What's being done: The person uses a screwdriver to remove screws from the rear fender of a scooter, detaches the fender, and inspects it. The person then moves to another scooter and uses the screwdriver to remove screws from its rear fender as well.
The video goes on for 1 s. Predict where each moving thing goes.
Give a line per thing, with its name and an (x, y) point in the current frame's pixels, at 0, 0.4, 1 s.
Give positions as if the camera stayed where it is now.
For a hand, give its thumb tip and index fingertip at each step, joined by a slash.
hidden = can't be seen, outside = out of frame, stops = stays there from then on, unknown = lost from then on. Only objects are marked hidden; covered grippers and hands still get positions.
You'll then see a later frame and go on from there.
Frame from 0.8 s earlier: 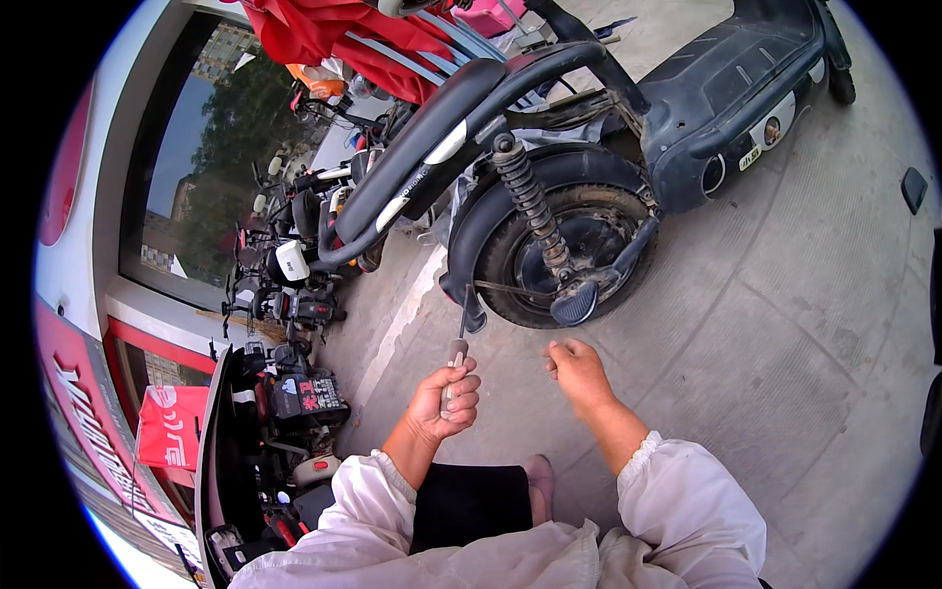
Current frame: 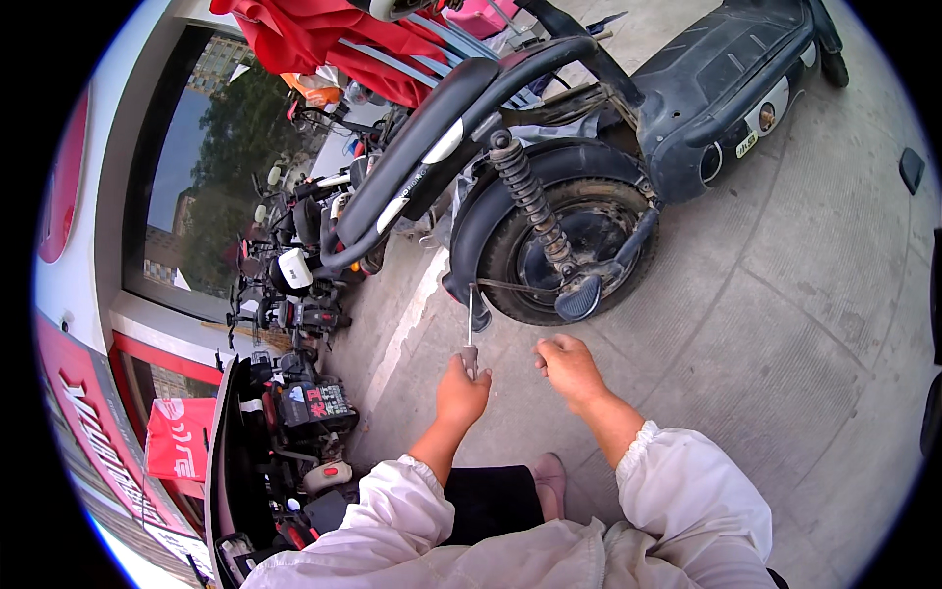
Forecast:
left hand: (495, 370)/(486, 373) (490, 358)/(489, 365) (492, 337)/(500, 362)
right hand: (541, 341)/(535, 353) (526, 366)/(524, 387) (496, 379)/(486, 412)

